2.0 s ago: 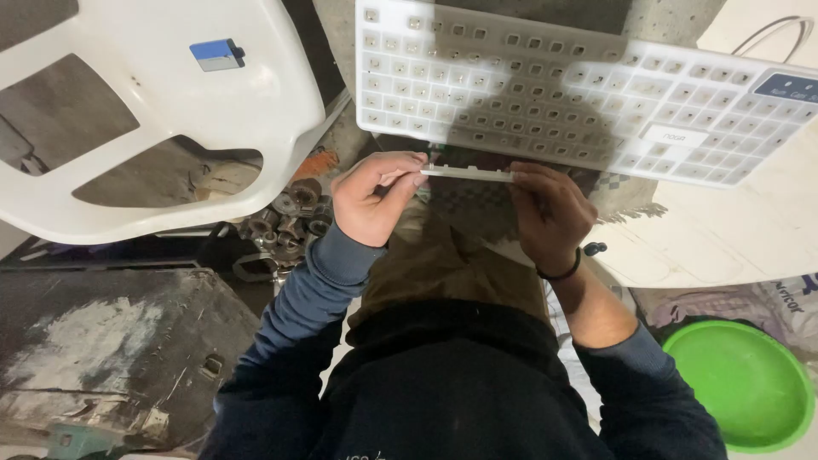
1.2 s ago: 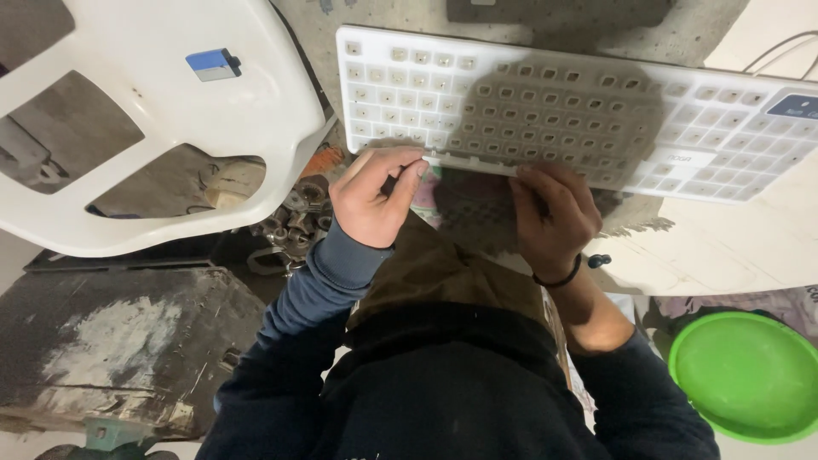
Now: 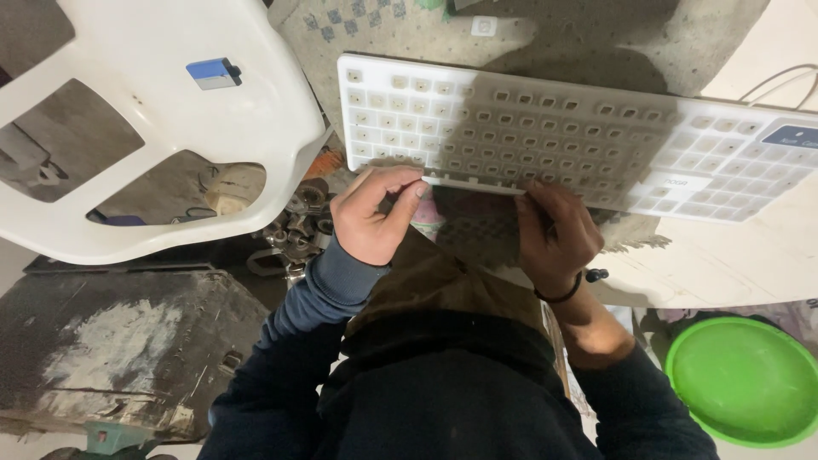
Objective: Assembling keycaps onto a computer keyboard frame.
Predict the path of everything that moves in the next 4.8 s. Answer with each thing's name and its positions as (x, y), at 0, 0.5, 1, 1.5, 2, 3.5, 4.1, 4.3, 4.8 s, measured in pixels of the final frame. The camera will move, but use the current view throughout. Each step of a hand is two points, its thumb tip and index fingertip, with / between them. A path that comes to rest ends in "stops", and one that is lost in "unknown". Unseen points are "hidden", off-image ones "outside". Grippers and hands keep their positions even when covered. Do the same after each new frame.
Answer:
white spacebar keycap: (474, 185) (475, 183) (474, 181) (472, 178) (471, 177) (476, 203) stops
left hand: (420, 185)/(415, 170) (421, 186)/(416, 172) (418, 182)/(413, 168) (418, 178)/(413, 161) (417, 178)/(412, 161) (419, 182)/(421, 151) (418, 172)/(420, 165) (414, 174)/(412, 167) (416, 190)/(440, 155)
right hand: (525, 195)/(537, 187) (531, 193)/(546, 183) (528, 191)/(546, 182) (525, 191)/(542, 180) (524, 188)/(537, 178) (524, 215)/(528, 210) stops

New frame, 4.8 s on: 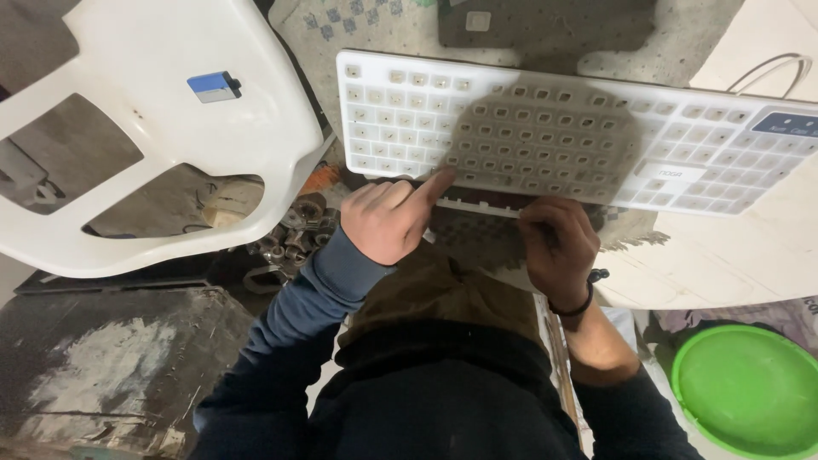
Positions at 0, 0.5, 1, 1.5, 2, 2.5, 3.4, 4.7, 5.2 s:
left hand: (420, 199)/(443, 164) (419, 195)/(454, 163) (419, 195)/(460, 166) (428, 185)/(445, 175) (428, 181)/(436, 172) (423, 192)/(463, 172) (421, 162)/(459, 144) (439, 192)/(487, 144) (445, 198)/(484, 147)
right hand: (525, 217)/(530, 214) (509, 234)/(505, 201) (505, 239)/(517, 187) (509, 235)/(523, 186) (517, 225)/(516, 196) (511, 233)/(526, 194) (496, 222)/(526, 174) (499, 215)/(548, 166) (494, 215)/(542, 166)

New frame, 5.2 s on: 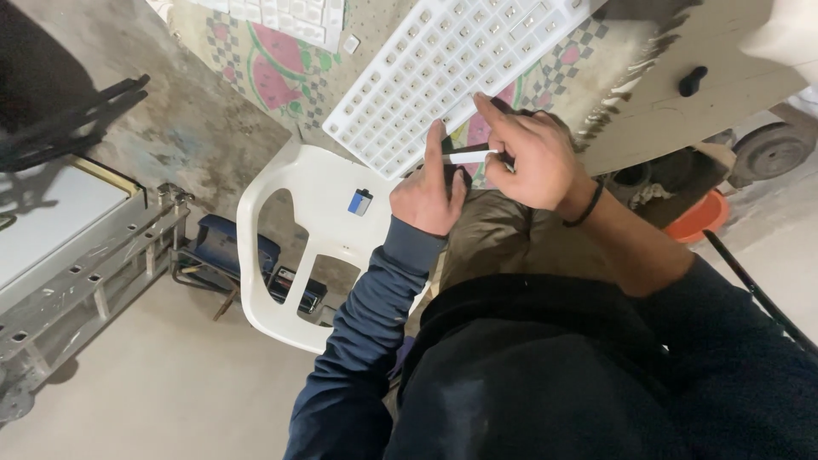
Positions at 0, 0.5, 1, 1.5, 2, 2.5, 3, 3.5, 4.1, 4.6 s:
white spacebar keycap: (470, 156) (451, 156) (445, 155) (448, 146) (442, 154) (452, 161) (455, 169) (461, 168) (443, 169) (441, 167)
left hand: (458, 173)/(430, 119) (406, 153)/(402, 132) (408, 143)/(405, 138) (400, 156)/(395, 151) (405, 167)/(400, 160) (403, 178)/(399, 168) (398, 186)/(396, 176) (405, 186)/(392, 170) (425, 189)/(413, 177) (429, 192)/(413, 176)
right hand: (496, 156)/(478, 95) (489, 151)/(471, 88) (479, 150)/(464, 92) (489, 136)/(478, 130) (479, 131)/(467, 129) (488, 137)/(478, 135) (481, 140)/(473, 143) (487, 137)/(474, 141) (479, 136)/(464, 142) (477, 136)/(456, 130)

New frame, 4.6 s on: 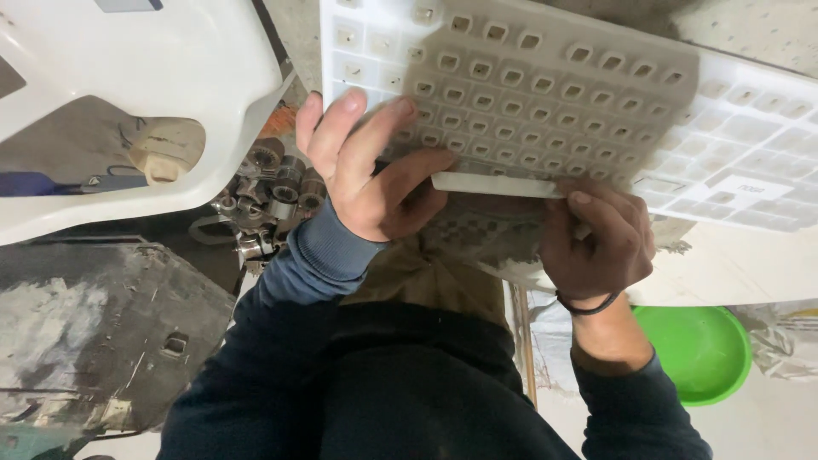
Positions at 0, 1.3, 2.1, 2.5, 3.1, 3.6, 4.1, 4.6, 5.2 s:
right hand: (561, 188)/(591, 198) (559, 193)/(566, 204) (559, 193)/(559, 195) (562, 189)/(562, 192) (565, 183)/(566, 192) (567, 183)/(566, 191) (561, 186)/(560, 187) (560, 190)/(550, 187) (554, 184)/(552, 192)

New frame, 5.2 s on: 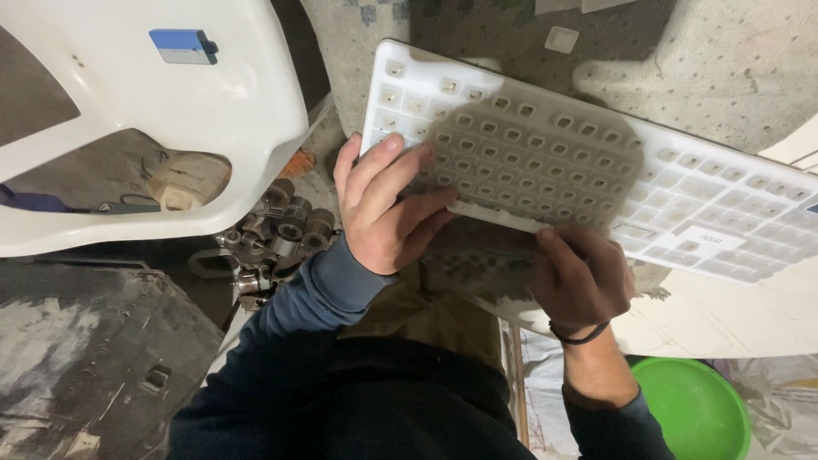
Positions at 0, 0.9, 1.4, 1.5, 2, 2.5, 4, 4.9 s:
left hand: (445, 213)/(447, 192) (444, 216)/(448, 195) (446, 216)/(445, 196) (446, 214)/(445, 197) (442, 220)/(443, 195) (451, 224)/(441, 209) (453, 218)/(446, 199) (443, 217)/(457, 198)

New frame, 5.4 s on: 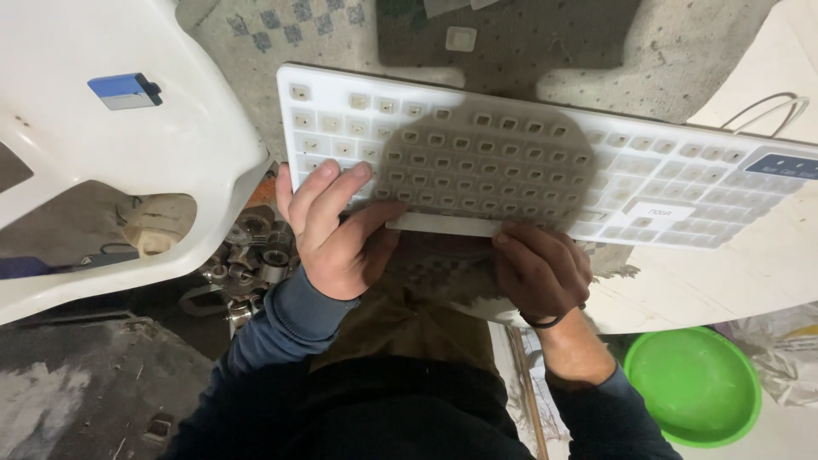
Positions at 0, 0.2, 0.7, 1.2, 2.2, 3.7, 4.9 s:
left hand: (392, 227)/(397, 212) (392, 227)/(396, 212) (396, 222)/(395, 211) (405, 225)/(390, 204) (397, 223)/(388, 205) (388, 204)/(382, 201) (387, 208)/(393, 200)
right hand: (501, 230)/(505, 237) (501, 229)/(504, 237) (504, 228)/(502, 232) (503, 226)/(495, 232) (500, 223)/(496, 233) (489, 228)/(486, 221) (479, 237)/(482, 229)

